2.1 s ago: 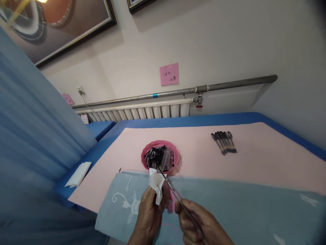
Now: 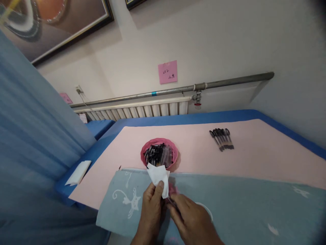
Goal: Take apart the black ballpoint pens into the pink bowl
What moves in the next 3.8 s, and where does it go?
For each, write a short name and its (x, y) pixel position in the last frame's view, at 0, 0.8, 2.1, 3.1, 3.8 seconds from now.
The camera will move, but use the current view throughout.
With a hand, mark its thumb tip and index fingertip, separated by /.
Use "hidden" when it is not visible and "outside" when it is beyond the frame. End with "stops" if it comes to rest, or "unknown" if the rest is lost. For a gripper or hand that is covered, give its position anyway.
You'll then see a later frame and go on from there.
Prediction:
ink-stained white tissue: (159, 177) (148, 174) (160, 177) (154, 172) (146, 178)
black ink refill: hidden (164, 186) (167, 191) (171, 199) (169, 198)
clear pen barrel: (173, 203) (183, 211) (180, 203) (190, 203) (191, 207)
left hand: (164, 182)/(167, 185) (153, 179)/(153, 181) (161, 182)/(163, 185) (151, 175)/(154, 178) (135, 172)/(144, 170)
right hand: (171, 205)/(167, 205) (176, 201)/(176, 210) (172, 202)/(172, 208) (181, 207)/(188, 223) (182, 211)/(189, 223)

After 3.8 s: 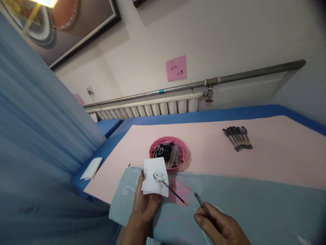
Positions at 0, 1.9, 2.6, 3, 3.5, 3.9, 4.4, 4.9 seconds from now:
ink-stained white tissue: (155, 177) (165, 183) (165, 180) (159, 180) (165, 178) (161, 177) (180, 193) (177, 188)
black ink refill: (180, 199) (184, 196) (180, 197) (180, 203) (179, 195) (176, 193) (173, 183) (174, 188)
clear pen barrel: (205, 209) (208, 205) (192, 214) (198, 203) (195, 209) (188, 209) (191, 193) (192, 192)
left hand: (145, 170)/(153, 169) (163, 182)/(161, 175) (165, 178)/(164, 182) (162, 178)/(160, 180) (164, 176)/(163, 181) (163, 175)/(161, 181) (180, 191)/(181, 193) (176, 186)/(175, 192)
right hand: (194, 212)/(202, 226) (197, 205)/(206, 224) (200, 214)/(195, 219) (191, 210)/(199, 225) (196, 209)/(194, 217) (192, 209)/(190, 215) (183, 199)/(183, 212) (190, 205)/(188, 213)

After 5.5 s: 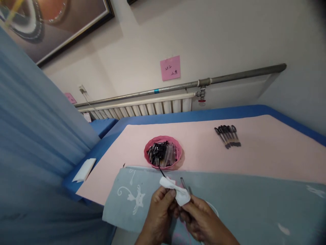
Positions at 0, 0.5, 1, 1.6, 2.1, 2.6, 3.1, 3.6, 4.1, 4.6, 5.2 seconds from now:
ink-stained white tissue: (175, 191) (159, 177) (159, 176) (151, 173) (160, 186) (171, 192) (169, 187) (175, 187) (180, 193) (179, 189) (163, 182)
black ink refill: (168, 182) (171, 196) (170, 197) (179, 195) (175, 197) (174, 193) (172, 190) (169, 190) (171, 190) (168, 189) (173, 200)
clear pen barrel: (185, 189) (181, 212) (187, 209) (200, 209) (197, 213) (194, 209) (191, 205) (188, 205) (187, 204) (188, 198) (192, 199)
left hand: (172, 185)/(172, 188) (157, 174)/(156, 181) (157, 174)/(157, 181) (149, 173)/(149, 174) (162, 181)/(163, 180) (170, 186)/(172, 184) (172, 196)/(171, 182) (174, 195)/(178, 189) (180, 201)/(182, 203) (177, 195)/(181, 198) (160, 181)/(161, 186)
right hand: (177, 195)/(178, 208) (185, 212)/(185, 220) (178, 212)/(187, 223) (190, 211)/(197, 226) (187, 213)/(193, 228) unknown

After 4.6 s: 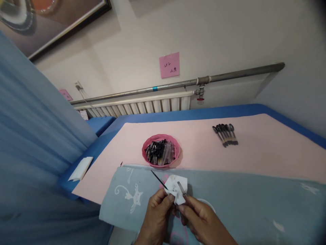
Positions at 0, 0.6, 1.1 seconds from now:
ink-stained white tissue: (177, 188) (160, 180) (158, 181)
black ink refill: (166, 188) (170, 199) (169, 197)
left hand: (174, 193)/(178, 197) (157, 179)/(159, 184) (154, 178)/(154, 186)
right hand: (178, 203)/(176, 211) (182, 209)/(187, 222) (182, 209)/(189, 221)

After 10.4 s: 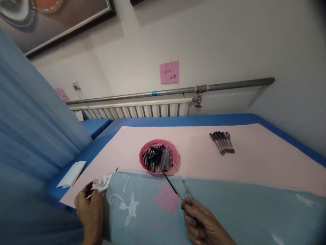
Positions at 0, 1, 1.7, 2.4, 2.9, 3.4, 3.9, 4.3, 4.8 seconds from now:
ink-stained white tissue: (102, 183) (110, 173) stops
black ink refill: (176, 193) (179, 130) (184, 128) (192, 130) (183, 131) (151, 123) (149, 136) (158, 140) (159, 140)
clear pen barrel: (191, 197) (188, 133) (173, 140) (178, 143) (177, 144) (152, 137) (150, 140) (159, 145) (161, 145)
left hand: (98, 187)/(93, 182) (181, 137)/(178, 138) (173, 139)/(174, 139) (179, 144)/(182, 145) (177, 144)/(179, 145) (153, 134)/(156, 135) (148, 133)/(150, 134) (157, 136)/(158, 135) (159, 136)/(160, 136)
right hand: (185, 204)/(186, 207) (180, 137)/(181, 139) (183, 136)/(183, 138) (184, 135)/(184, 137) (182, 134)/(179, 136) (185, 138)/(184, 139) (185, 141)/(183, 143) (172, 145)/(171, 148) (173, 145)/(172, 149)

